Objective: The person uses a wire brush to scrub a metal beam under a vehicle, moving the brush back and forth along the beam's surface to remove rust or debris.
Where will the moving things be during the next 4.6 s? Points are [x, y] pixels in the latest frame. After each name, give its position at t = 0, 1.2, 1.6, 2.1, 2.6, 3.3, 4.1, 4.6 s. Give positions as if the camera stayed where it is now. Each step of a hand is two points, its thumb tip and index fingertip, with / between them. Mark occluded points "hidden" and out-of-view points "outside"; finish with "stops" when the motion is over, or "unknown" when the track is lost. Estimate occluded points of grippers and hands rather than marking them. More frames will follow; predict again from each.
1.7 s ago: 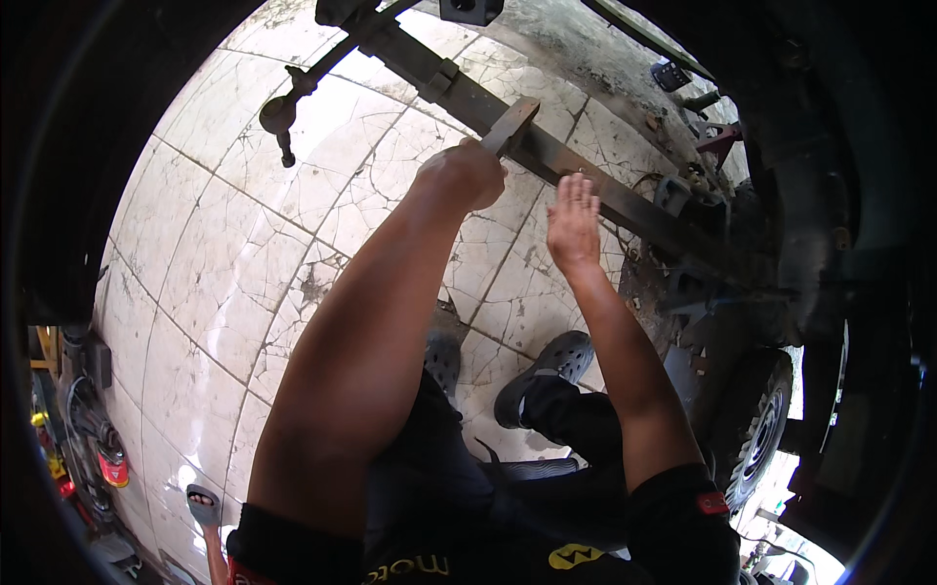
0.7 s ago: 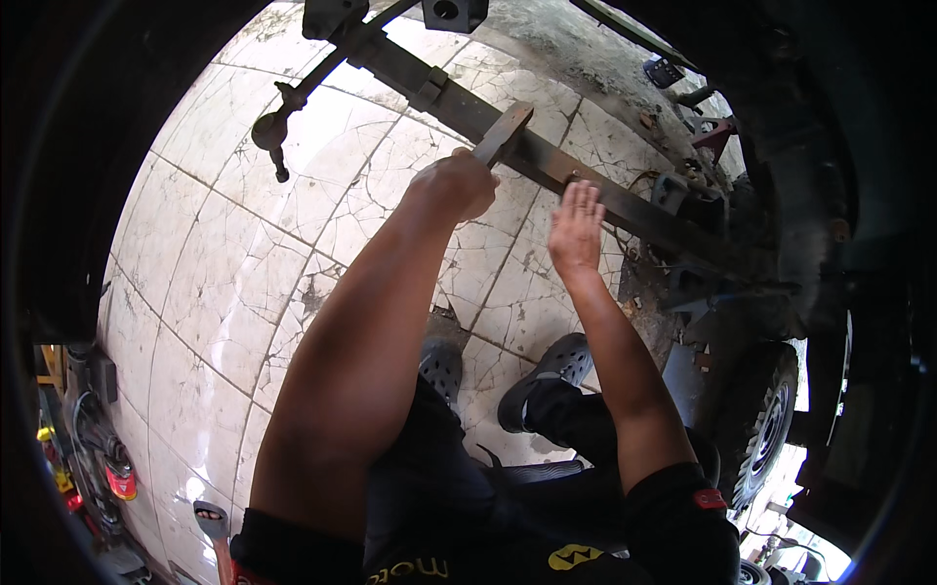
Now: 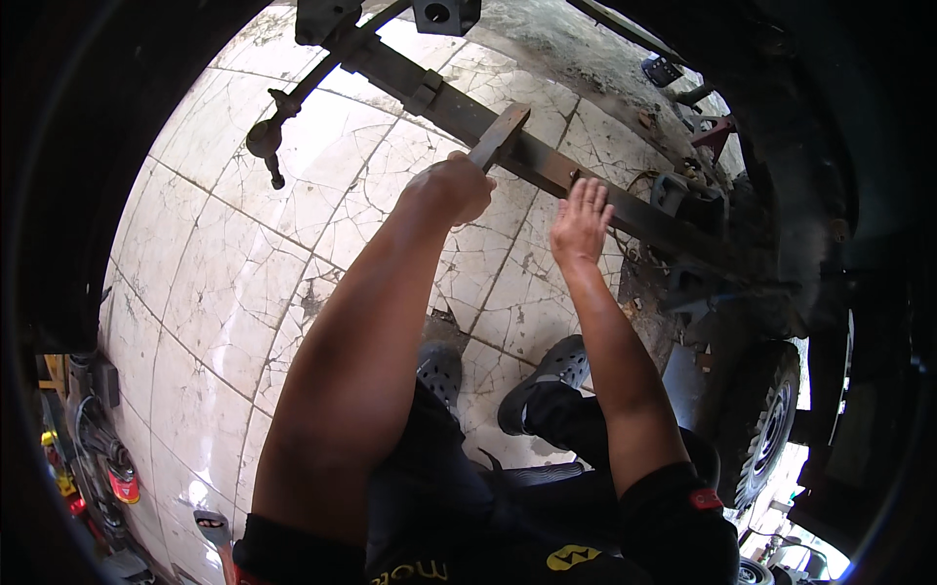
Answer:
reddish-brown sandpaper sheet: [583, 197] [575, 187] [561, 198] [583, 193] [607, 188] [569, 178] [574, 179] [564, 191]
right hand: [557, 203]/[579, 180] [547, 197]/[564, 170] [545, 205]/[562, 179] [537, 206]/[557, 177] [582, 200]/[606, 175] [540, 187]/[563, 160] [551, 171]/[571, 154] [523, 200]/[566, 167]

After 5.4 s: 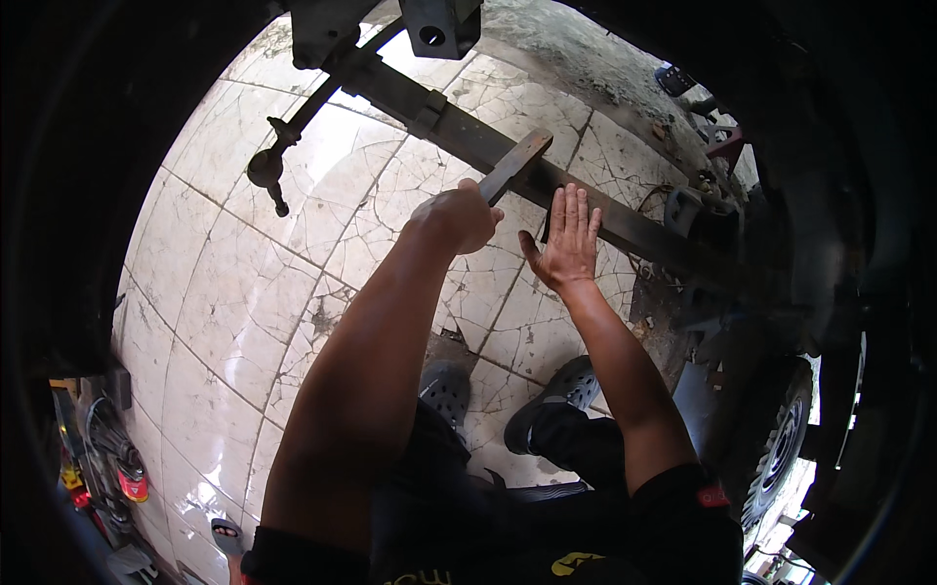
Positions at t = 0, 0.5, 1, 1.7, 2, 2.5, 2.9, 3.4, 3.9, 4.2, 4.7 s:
wooden-handled wire brush: [505, 170] [504, 171] [504, 169] [505, 168] [507, 167] [508, 169] [504, 172] [499, 172] [509, 172] [512, 173] [621, 231]
reddish-brown sandpaper sheet: [573, 202] [570, 198] [576, 195] [579, 202] [580, 204] [582, 209] [579, 214] [575, 220] [582, 214] [572, 245] [651, 298]
left hand: [494, 209]/[463, 202] [497, 211]/[466, 206] [491, 209]/[462, 203] [498, 209]/[467, 205] [498, 210]/[467, 205] [499, 212]/[467, 207] [500, 212]/[468, 207] [496, 213]/[463, 207] [504, 214]/[471, 208] [518, 206]/[484, 188] [633, 276]/[615, 237]

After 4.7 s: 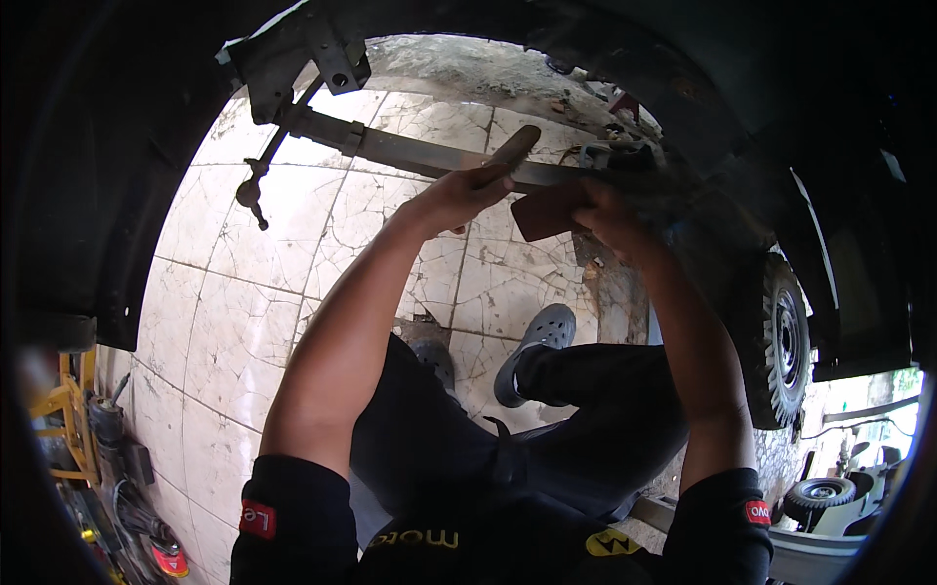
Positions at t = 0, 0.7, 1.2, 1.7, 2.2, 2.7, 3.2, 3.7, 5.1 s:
wooden-handled wire brush: [498, 164] [545, 193] [529, 187] [638, 197] [641, 198] [635, 192] [635, 194] [644, 209] [642, 212]
reddish-brown sandpaper sheet: [550, 211] [581, 198] [565, 199] [432, 167] [446, 172] [453, 163] [456, 162] [461, 163] [458, 176]
left hand: [514, 187]/[502, 174] [568, 206]/[559, 212] [560, 196]/[542, 197] [448, 169]/[439, 155] [467, 196]/[453, 158] [477, 201]/[461, 150] [474, 202]/[462, 146] [480, 200]/[466, 150] [469, 208]/[462, 161]
right hand: [577, 216]/[562, 195] [577, 196]/[550, 205] [593, 193]/[571, 208] [644, 194]/[628, 203] [646, 204]/[635, 211] [641, 204]/[631, 210] [638, 201]/[628, 211] [646, 218]/[651, 212] [648, 224]/[653, 209]

